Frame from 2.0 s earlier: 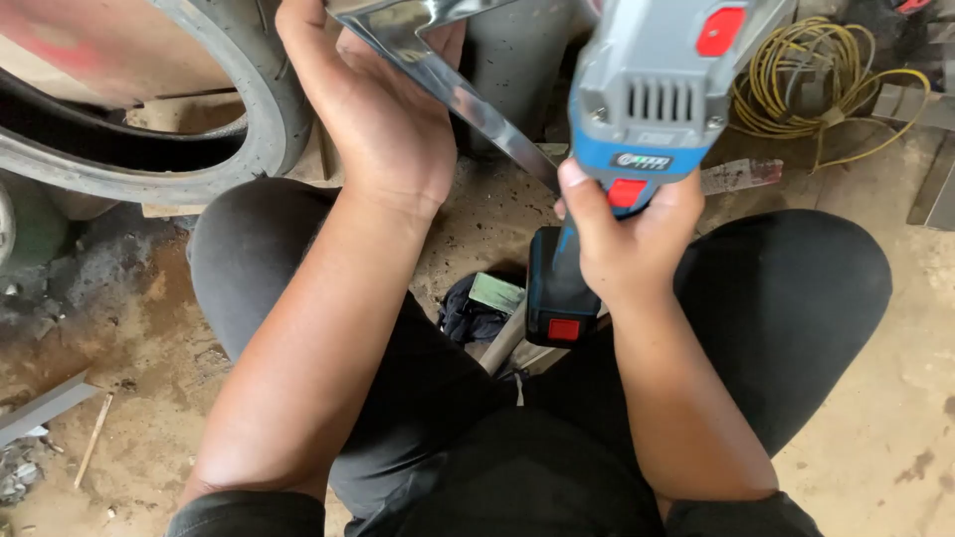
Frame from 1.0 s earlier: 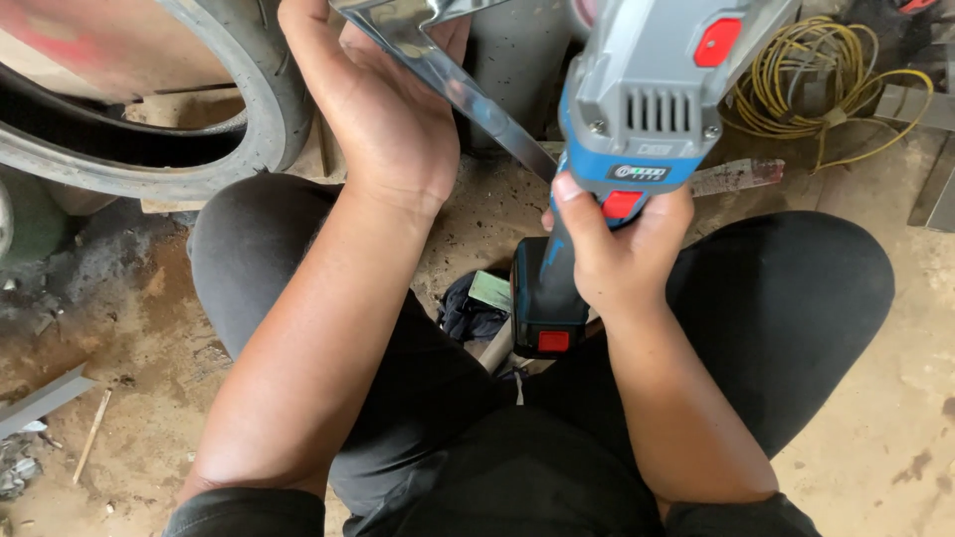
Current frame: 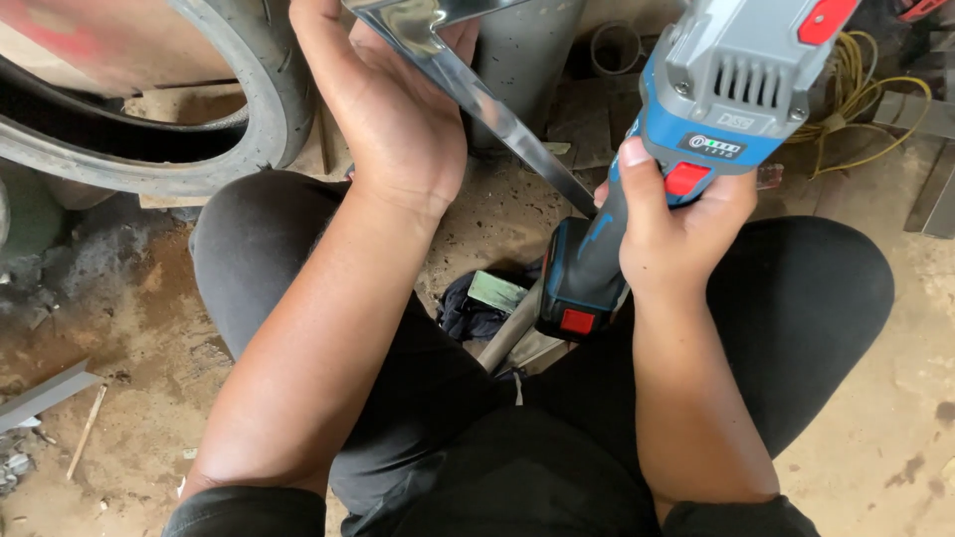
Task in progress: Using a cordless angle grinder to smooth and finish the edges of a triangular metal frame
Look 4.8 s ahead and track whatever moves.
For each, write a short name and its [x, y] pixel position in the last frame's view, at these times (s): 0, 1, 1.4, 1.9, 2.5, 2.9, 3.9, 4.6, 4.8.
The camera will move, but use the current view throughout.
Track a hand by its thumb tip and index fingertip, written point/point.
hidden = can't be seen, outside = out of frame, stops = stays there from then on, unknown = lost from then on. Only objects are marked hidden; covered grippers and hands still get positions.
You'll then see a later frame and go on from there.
blue and grey cordless angle grinder: [701, 137] [681, 132] [657, 145] [665, 142] [672, 140] [675, 157] [703, 127] [686, 129] [625, 158]
right hand: [634, 142]/[649, 150] [613, 145]/[645, 136] [585, 166]/[620, 156] [593, 163]/[635, 147] [600, 160]/[631, 154] [605, 183]/[608, 172] [630, 141]/[645, 152] [610, 147]/[626, 151] [559, 190]/[587, 175]

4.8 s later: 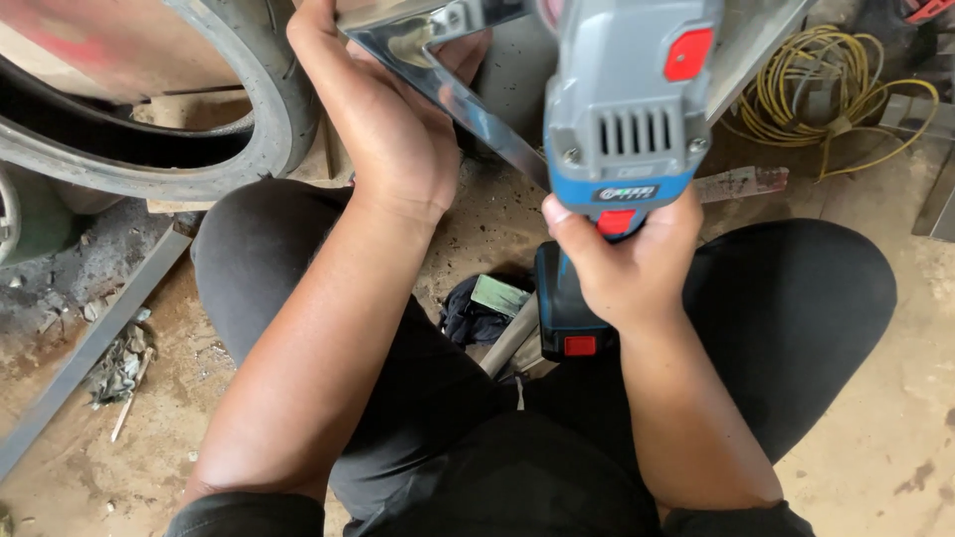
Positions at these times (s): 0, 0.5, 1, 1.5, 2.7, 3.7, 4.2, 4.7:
blue and grey cordless angle grinder: [624, 167] [649, 155] [677, 142] [667, 156] [662, 165] [622, 178] [615, 181] [679, 151]
right hand: [558, 198]/[586, 184] [573, 174]/[597, 168] [600, 161]/[620, 157] [593, 177]/[609, 186] [589, 183]/[604, 189] [559, 209]/[586, 198] [552, 212]/[590, 184] [604, 167]/[620, 176]

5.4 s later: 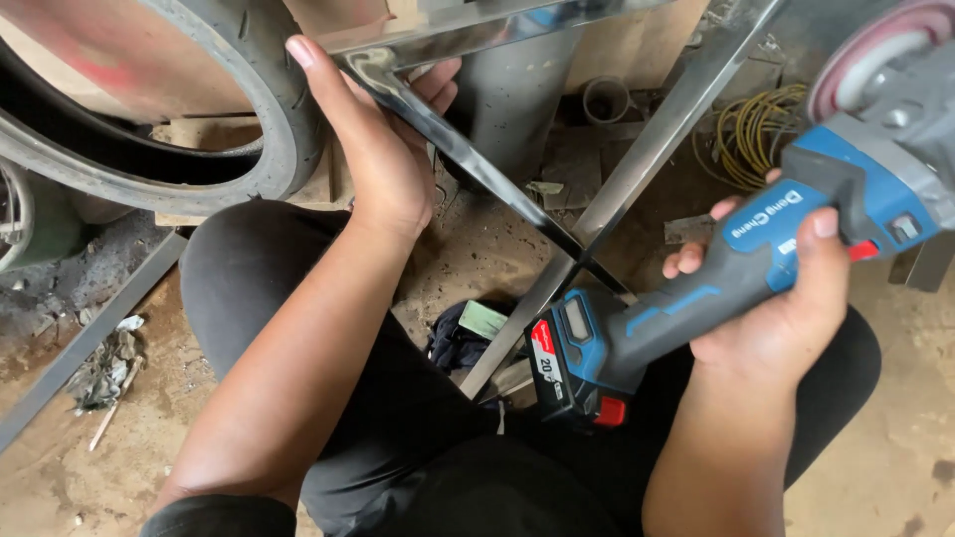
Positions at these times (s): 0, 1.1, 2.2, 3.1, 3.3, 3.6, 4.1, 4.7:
blue and grey cordless angle grinder: [783, 231] [808, 248] [791, 250] [781, 256] [774, 257] [774, 256] [770, 259] [795, 280]
shiny crossed triangular metal frame: [570, 248] [553, 234] stops
left hand: [294, 66]/[405, 8] [483, 6]/[316, 40] [372, 93]/[325, 36] [485, 179]/[484, 211] [484, 207]/[508, 222] [470, 234]/[478, 231] [453, 239]/[492, 249] [500, 155]/[499, 171]
right hand: [820, 220]/[771, 183] [846, 236]/[782, 227] [814, 233]/[767, 231] [809, 236]/[765, 230] [797, 240]/[755, 236] [794, 240]/[751, 240] [787, 246]/[743, 246] [821, 275]/[772, 239]

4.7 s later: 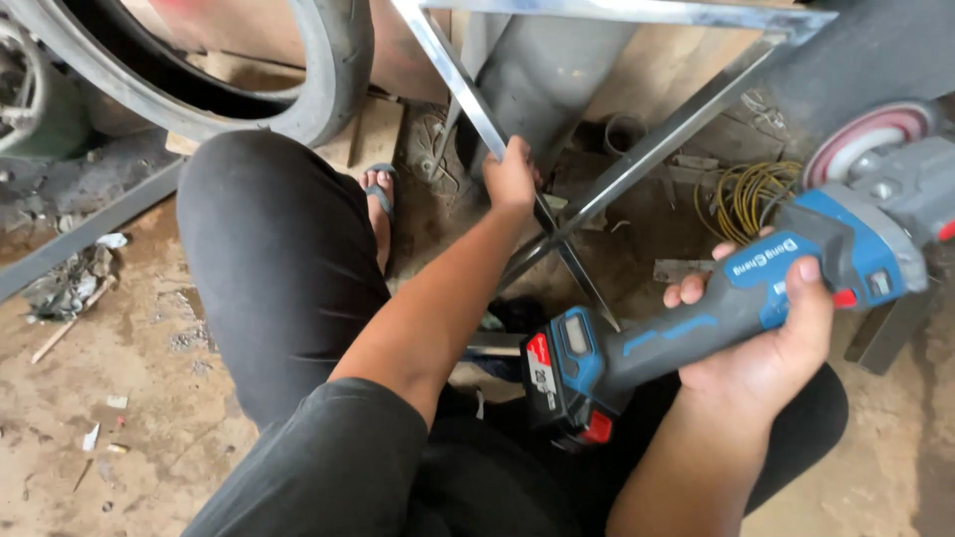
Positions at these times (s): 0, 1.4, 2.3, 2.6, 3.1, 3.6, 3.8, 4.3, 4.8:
blue and grey cordless angle grinder: [776, 276] outside outside outside outside [863, 272] [833, 281] [757, 252] [738, 290]
shiny crossed triangular metal frame: [555, 234] [626, 152] [372, 353] [353, 374] [339, 409] [342, 386] [413, 353] [351, 378] [336, 393]
left hand: [523, 145]/[519, 159] outside [530, 268]/[507, 237] [521, 303]/[479, 305] [510, 346]/[488, 321] [578, 291]/[557, 281] [595, 289]/[588, 280] [572, 267]/[558, 273] [568, 268]/[549, 274]
right hand: [800, 268]/[761, 241] outside outside outside outside/[904, 397] outside/[762, 318] [912, 276]/[741, 311] [861, 218]/[712, 286] [782, 306]/[683, 315]

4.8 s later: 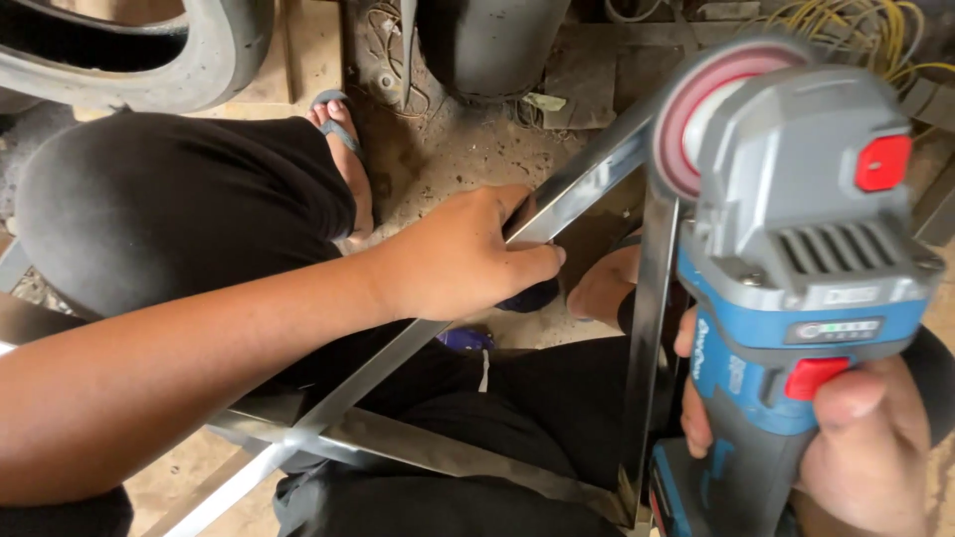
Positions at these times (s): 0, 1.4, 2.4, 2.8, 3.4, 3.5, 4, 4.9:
blue and grey cordless angle grinder: [791, 306] [790, 204] [787, 227] [783, 233] [788, 227] [799, 212] [784, 212] [741, 242]
left hand: [553, 251]/[530, 256] [536, 244]/[506, 253] [545, 242]/[519, 244] [548, 243]/[520, 242] [553, 247]/[523, 240] [550, 247]/[523, 242] [545, 245]/[520, 245] [548, 243]/[524, 235]
right hand: [872, 384]/[708, 312] [824, 246]/[728, 273] [730, 323]/[725, 280] [729, 333]/[727, 272] [725, 323]/[720, 260] [730, 312]/[724, 262] [725, 314]/[713, 271] [700, 341]/[692, 294]

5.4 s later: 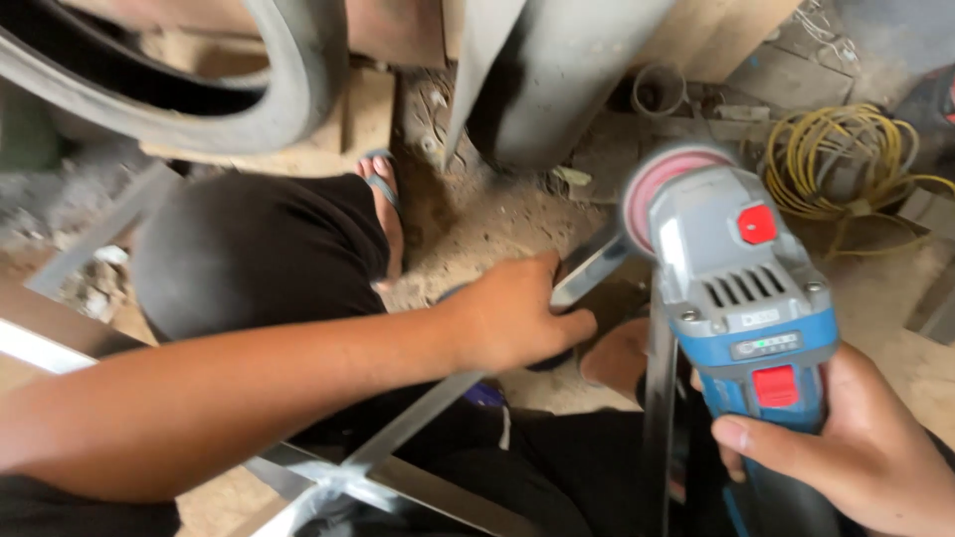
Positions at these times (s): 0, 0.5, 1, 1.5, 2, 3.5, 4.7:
blue and grey cordless angle grinder: [743, 328] [700, 337] [718, 334] [732, 331] [721, 332] [811, 322] [843, 285]
left hand: [589, 317]/[567, 296] [587, 311]/[556, 304] [587, 312]/[554, 307] [586, 312]/[555, 306] [584, 314]/[557, 303] [589, 312]/[556, 307] [579, 307]/[545, 306]
right hand: [718, 416]/[711, 379] [688, 428]/[687, 373] [702, 427]/[701, 384] [710, 427]/[716, 400] [705, 429]/[704, 395] [762, 409]/[753, 386] [798, 365]/[778, 299]

